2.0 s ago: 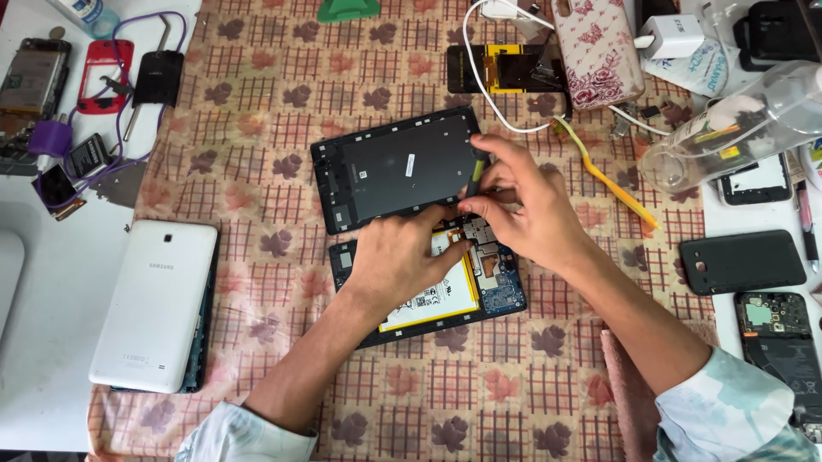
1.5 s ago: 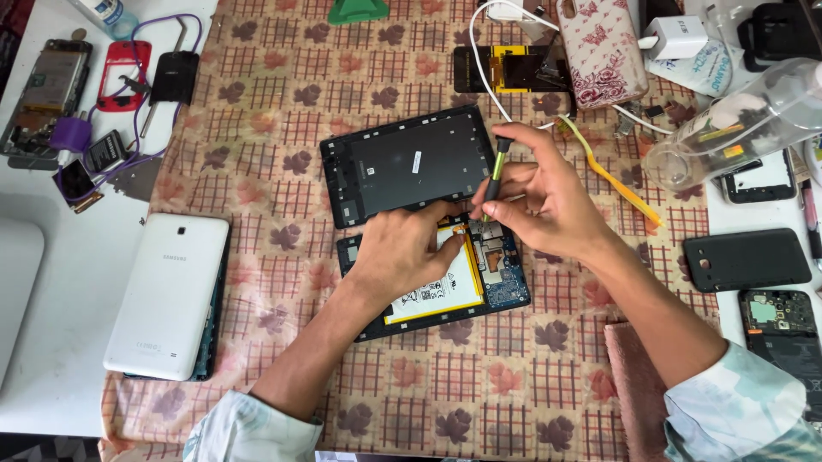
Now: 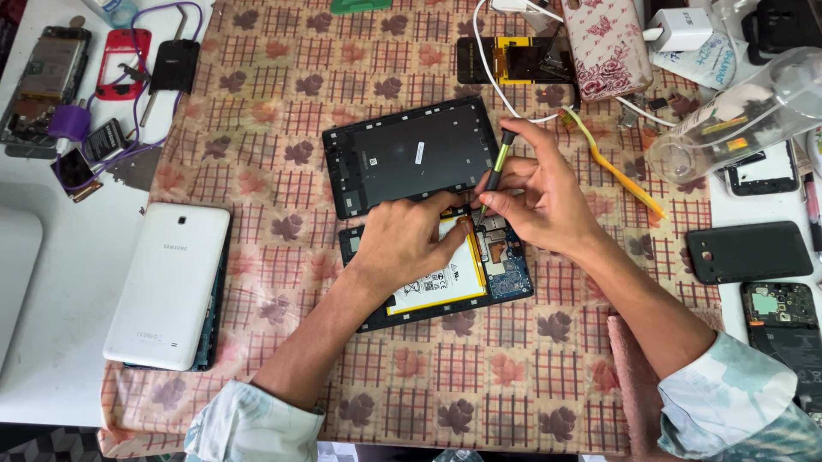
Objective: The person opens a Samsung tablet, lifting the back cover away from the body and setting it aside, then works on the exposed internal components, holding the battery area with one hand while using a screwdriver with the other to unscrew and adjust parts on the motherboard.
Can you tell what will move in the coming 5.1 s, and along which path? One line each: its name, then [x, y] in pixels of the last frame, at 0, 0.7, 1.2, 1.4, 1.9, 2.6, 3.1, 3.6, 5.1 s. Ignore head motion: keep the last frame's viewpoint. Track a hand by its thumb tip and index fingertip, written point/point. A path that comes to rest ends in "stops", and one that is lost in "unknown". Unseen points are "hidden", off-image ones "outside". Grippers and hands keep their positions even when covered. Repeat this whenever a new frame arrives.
black and green precision screwdriver: [496, 175] [478, 191] [477, 192] [476, 191] [479, 187] [473, 197] [473, 187] [465, 196] [476, 183]
left hand: [464, 226]/[458, 204] [426, 228]/[441, 210] [461, 222]/[446, 218] stops
right hand: [488, 199]/[504, 121] [475, 216]/[467, 154] [465, 219]/[468, 156] [468, 218]/[467, 159] [464, 216]/[469, 148] [473, 211]/[462, 158] [468, 212]/[466, 151] [454, 235]/[450, 163] [464, 212]/[467, 143]

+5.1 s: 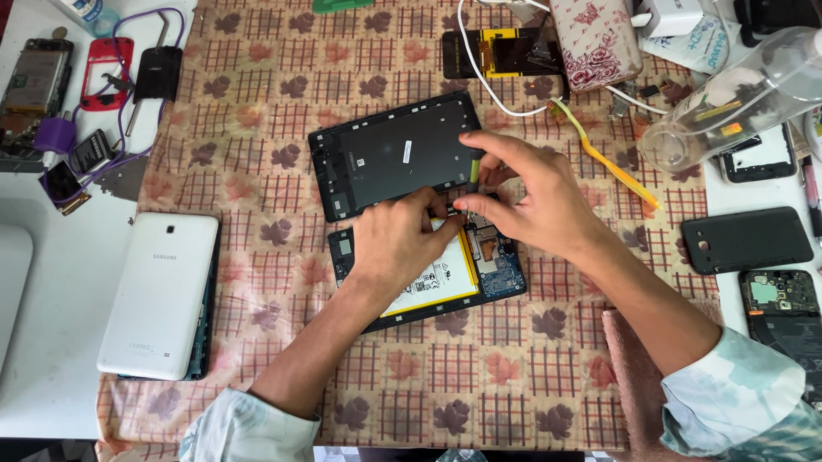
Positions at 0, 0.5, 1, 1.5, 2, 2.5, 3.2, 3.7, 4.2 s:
black and green precision screwdriver: [473, 181] [475, 172] [468, 179] [470, 179] [461, 194] [464, 188] [464, 188] [466, 182] [467, 179]
right hand: [461, 211]/[461, 140] [466, 199]/[464, 128] [469, 207]/[457, 139] [464, 208]/[465, 134] [461, 227]/[449, 163] [458, 219]/[450, 152] [460, 215]/[451, 149] [467, 212]/[455, 139] [465, 213]/[455, 138]

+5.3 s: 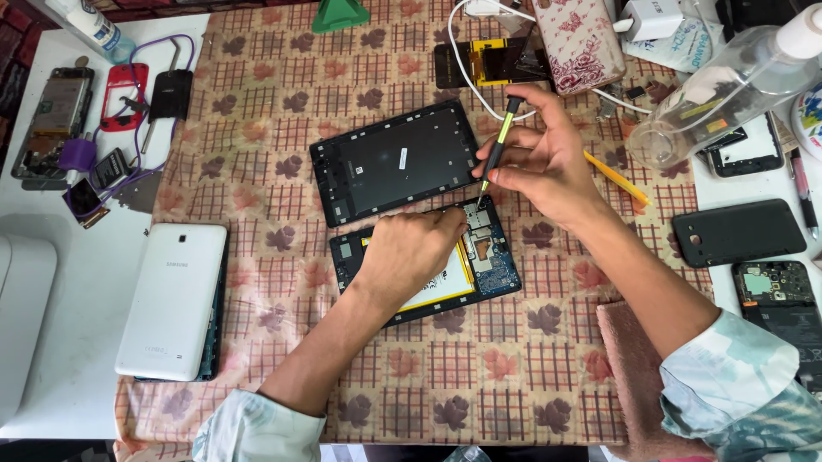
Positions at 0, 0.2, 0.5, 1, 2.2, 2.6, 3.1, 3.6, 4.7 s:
black and green precision screwdriver: [498, 145] [498, 147] [498, 147] [505, 142] [486, 168] [485, 169] [465, 189] [472, 180] [468, 178]
left hand: [458, 226]/[447, 229] [445, 232]/[442, 240] [454, 225]/[443, 234] [441, 233]/[451, 225] [453, 218]/[449, 212] [455, 216]/[449, 212] [446, 213]/[446, 202] [455, 217]/[441, 212] [452, 232]/[457, 219]
right hand: [495, 173]/[509, 87] [495, 175]/[507, 92] [494, 174]/[508, 93] [502, 167]/[518, 86] [476, 188]/[494, 117] [475, 187]/[494, 118] [461, 213]/[461, 148] [466, 212]/[465, 138] [464, 210]/[461, 132]

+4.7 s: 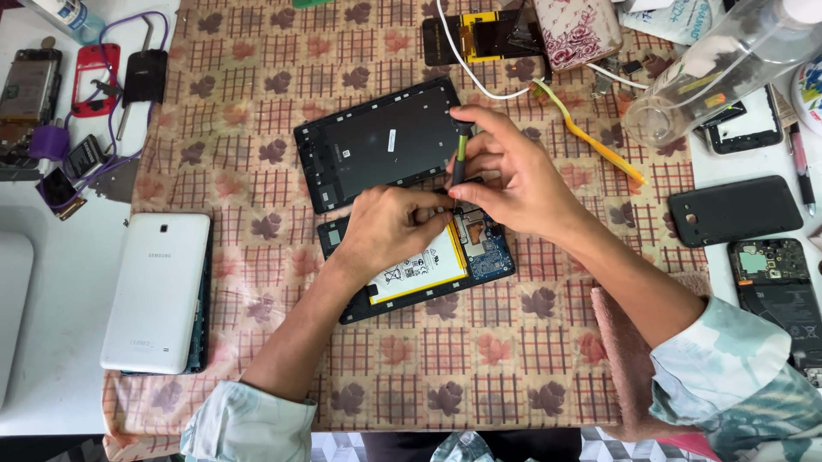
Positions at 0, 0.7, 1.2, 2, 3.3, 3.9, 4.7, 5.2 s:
black and green precision screwdriver: [460, 160] [506, 114] [493, 134] [503, 144] [479, 156] [523, 147] [503, 167] [508, 165]
left hand: [444, 217]/[449, 204] [429, 186]/[421, 189] [401, 165]/[391, 161] [468, 243]/[440, 183] [469, 245]/[439, 186] [466, 244]/[437, 181] [464, 240]/[432, 183] [458, 273]/[433, 185]
right hand: [456, 194]/[452, 112] [491, 137]/[530, 48] [480, 149]/[514, 77] [494, 154]/[513, 94] [480, 190]/[456, 115] [501, 156]/[569, 101] [488, 185]/[520, 120] [490, 185]/[528, 117]

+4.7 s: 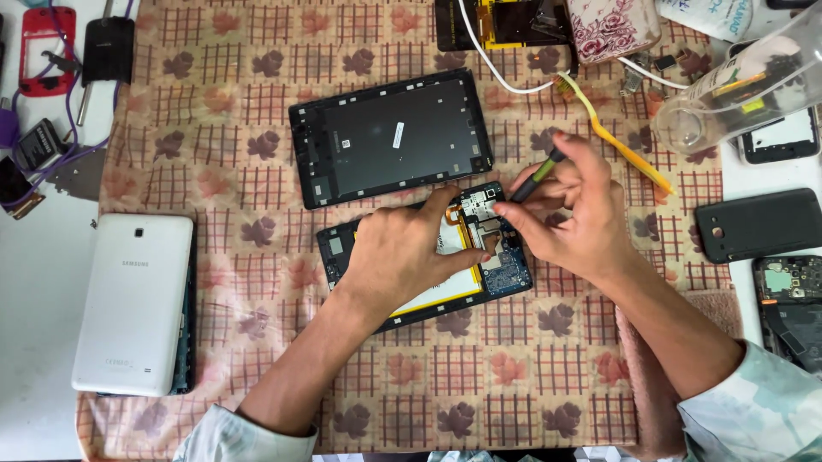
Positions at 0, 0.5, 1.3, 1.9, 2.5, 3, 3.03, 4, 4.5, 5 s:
black and green precision screwdriver: [532, 182] [537, 179] [539, 178] [525, 182] [519, 176] [521, 170] [521, 170] [526, 172] [529, 170] [532, 161]
left hand: [483, 256]/[450, 193] [476, 292]/[449, 194] stops
right hand: [511, 198]/[558, 134] [514, 198]/[566, 131] [513, 200]/[569, 132] [506, 202]/[537, 137] [503, 199]/[522, 135] [518, 194]/[536, 126] [515, 194]/[533, 126] [506, 201]/[540, 128] [514, 196]/[540, 130] [505, 189]/[552, 106]

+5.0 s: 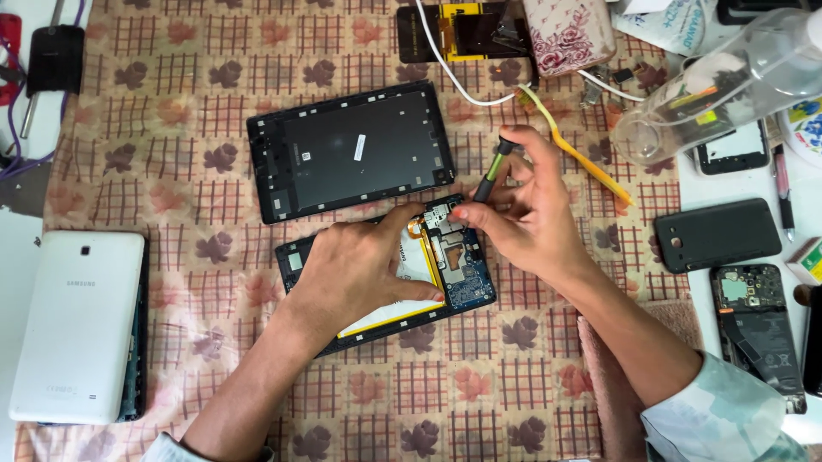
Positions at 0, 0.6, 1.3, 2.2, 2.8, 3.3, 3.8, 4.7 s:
black and green precision screwdriver: [489, 180] [483, 185] [486, 181] [486, 189] [479, 200] [488, 181] [490, 174] [482, 185]
right hand: [466, 207]/[506, 128] [464, 211]/[490, 135] [472, 211]/[498, 126] [468, 216]/[501, 143] [473, 219]/[492, 163] [478, 206]/[505, 137] [467, 207]/[509, 122] [467, 213]/[492, 134]

